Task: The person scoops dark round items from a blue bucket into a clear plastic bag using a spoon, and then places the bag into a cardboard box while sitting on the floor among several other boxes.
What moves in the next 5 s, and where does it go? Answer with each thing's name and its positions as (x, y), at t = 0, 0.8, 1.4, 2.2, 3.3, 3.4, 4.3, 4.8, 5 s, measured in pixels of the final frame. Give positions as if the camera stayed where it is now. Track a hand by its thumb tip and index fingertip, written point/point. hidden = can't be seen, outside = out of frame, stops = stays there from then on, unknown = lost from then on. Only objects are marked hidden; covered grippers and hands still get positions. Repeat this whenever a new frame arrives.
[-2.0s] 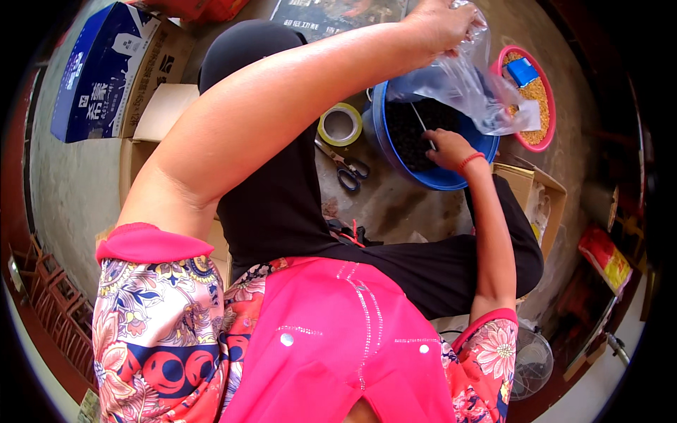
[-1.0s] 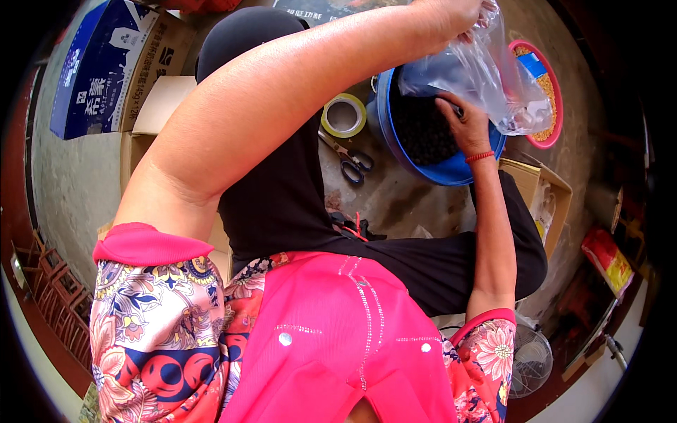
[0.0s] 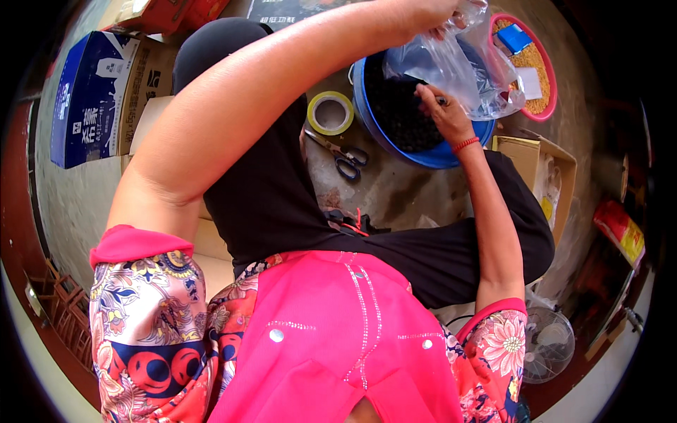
clear plastic bag: (457, 63) (462, 57) (450, 72) (430, 80) (453, 87) (457, 89) (451, 91) (456, 89) (455, 87)
long-handled metal spoon: (434, 98) (434, 114) (494, 116) (490, 92) (518, 131) (517, 134) (463, 133) (458, 127) (468, 124)
left hand: outside/(477, 6) outside (441, 44)/(436, 34) (423, 54)/(419, 35) (410, 88)/(435, 69) (412, 88)/(437, 69) (407, 95)/(429, 70) (410, 94)/(431, 68) (406, 89)/(427, 67)
right hand: (419, 90)/(416, 97) (460, 90)/(448, 106) (536, 106)/(509, 116) (459, 99)/(460, 95) (566, 137)/(551, 140) (554, 135)/(541, 140) (441, 137)/(441, 133) (445, 125)/(443, 127) (461, 113)/(454, 120)

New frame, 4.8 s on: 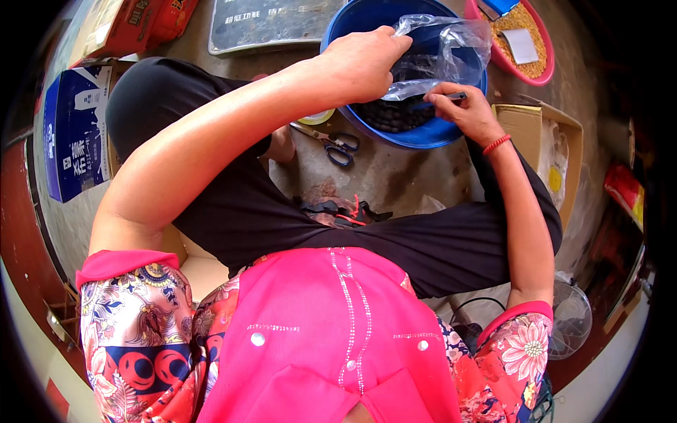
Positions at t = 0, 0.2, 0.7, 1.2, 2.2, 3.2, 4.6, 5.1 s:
clear plastic bag: (436, 58) (434, 56) (435, 58) (421, 55) (430, 61) stops
long-handled metal spoon: (425, 104) (428, 100) (475, 96) (434, 59) (410, 118) (433, 103) (442, 107) (400, 117)
left hand: (385, 71)/(405, 40) (379, 66)/(400, 38) (376, 67)/(402, 35) (369, 60)/(389, 20) (376, 61)/(398, 29) (372, 54)/(388, 32) (370, 53)/(381, 30) (373, 56)/(388, 32)
right hand: (432, 99)/(430, 101) (447, 84)/(440, 93) (521, 72)/(505, 81) (449, 75)/(445, 67) (413, 120)/(419, 120) (464, 88)/(451, 98) (462, 107)/(457, 111) (409, 129)/(410, 127)

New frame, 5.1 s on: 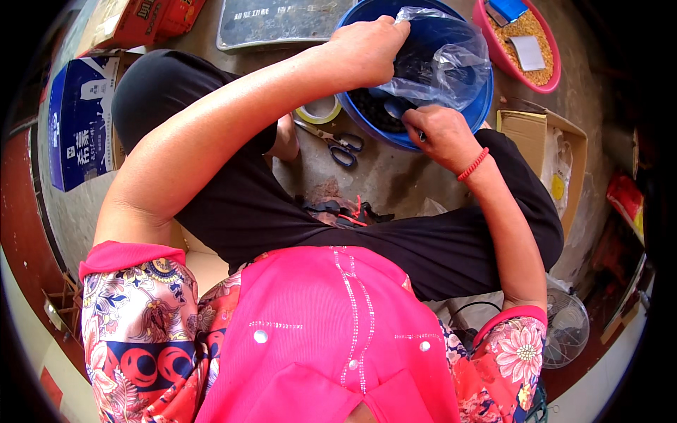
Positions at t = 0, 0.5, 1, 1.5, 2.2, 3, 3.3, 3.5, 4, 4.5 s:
long-handled metal spoon: (405, 118) (410, 118) (410, 110) (428, 98) (467, 56) (404, 117) (385, 113) (384, 112) (401, 112) (411, 98)
left hand: (381, 57)/(396, 34) (381, 60)/(394, 37) (379, 60)/(394, 37) (379, 40)/(391, 9) (377, 49)/(391, 26) unknown
right hand: (414, 131)/(415, 129) (402, 116)/(404, 114) (398, 110)/(392, 106) (461, 87)/(446, 94) (494, 75)/(479, 67) (411, 125)/(411, 123) (389, 123)/(389, 118) (383, 115)/(382, 109) (391, 112)/(382, 101) (445, 93)/(426, 96)

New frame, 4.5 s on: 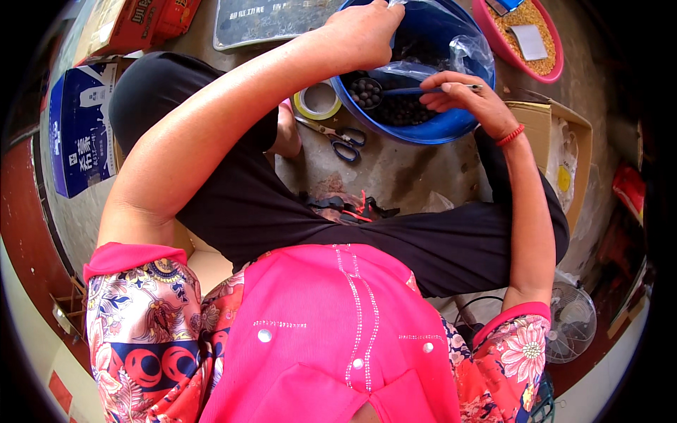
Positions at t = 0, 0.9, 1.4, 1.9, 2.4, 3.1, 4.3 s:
clear plastic bag: (432, 48) (421, 52) (435, 61) (421, 61) (426, 28) outside outside
long-handled metal spoon: (413, 91) (464, 35) (600, 52) hidden hidden hidden hidden
left hand: (378, 36)/(388, 10) (374, 38)/(391, 3) (434, 49)/(420, 30) (442, 60)/(435, 44) outside unknown
right hand: (446, 85)/(427, 88) (492, 77)/(477, 56) unknown

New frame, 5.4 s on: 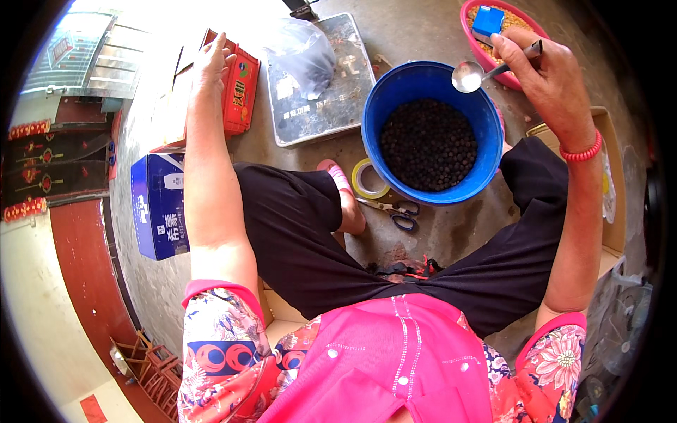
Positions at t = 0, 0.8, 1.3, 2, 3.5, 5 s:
clear plastic bag: (300, 57) (298, 62) (303, 56) (307, 82) (327, 79) (329, 72)
long-handled metal spoon: (497, 69) (482, 72) (387, 52) (367, 58) (433, 142) (362, 53)
left hand: (226, 33)/(221, 42) (269, 48)/(258, 50) (277, 48)/(275, 52) (288, 64)/(275, 65) (296, 64)/(295, 38) (303, 73)/(302, 50)
right hand: (499, 41)/(502, 45) (488, 52)/(494, 59) (405, 59)/(402, 53) (370, 45)/(380, 49) (425, 142)/(426, 140) (378, 34)/(375, 42)

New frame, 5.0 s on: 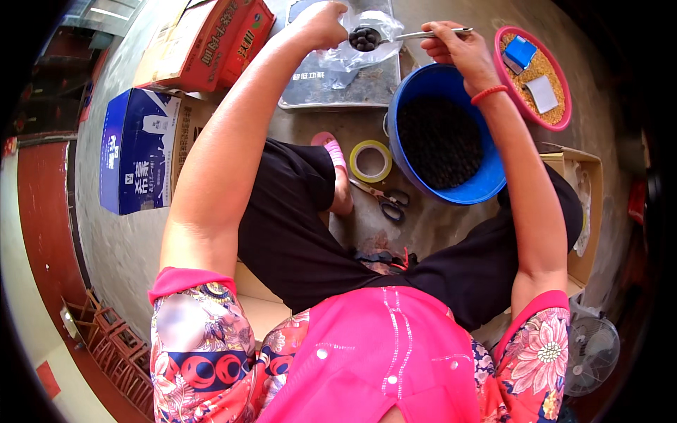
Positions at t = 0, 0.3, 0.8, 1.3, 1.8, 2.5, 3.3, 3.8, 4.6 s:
clear plastic bag: (357, 44) (352, 46) (341, 48) (336, 45) (336, 45) (337, 51) (355, 9) (416, 17) (458, 53)
long-handled metal spoon: (408, 36) (376, 46) (371, 52) (461, 25) (530, 84) (536, 88) (507, 40) (504, 96) (542, 85)
left hand: (334, 36)/(336, 13) (337, 30)/(336, 6) (323, 23)/outside (297, 2)/(286, 2) (272, 57)/(257, 32) (309, 80)/(303, 40) outside outside (452, 1)/outside
right hand: (434, 24)/(425, 30) (383, 46)/(381, 44) (372, 60)/(369, 53) (488, 9)/(476, 25) (555, 28)/(548, 53) (526, 39)/(532, 59) (490, 26)/(493, 28) (457, 22)/outside (515, 11)/outside

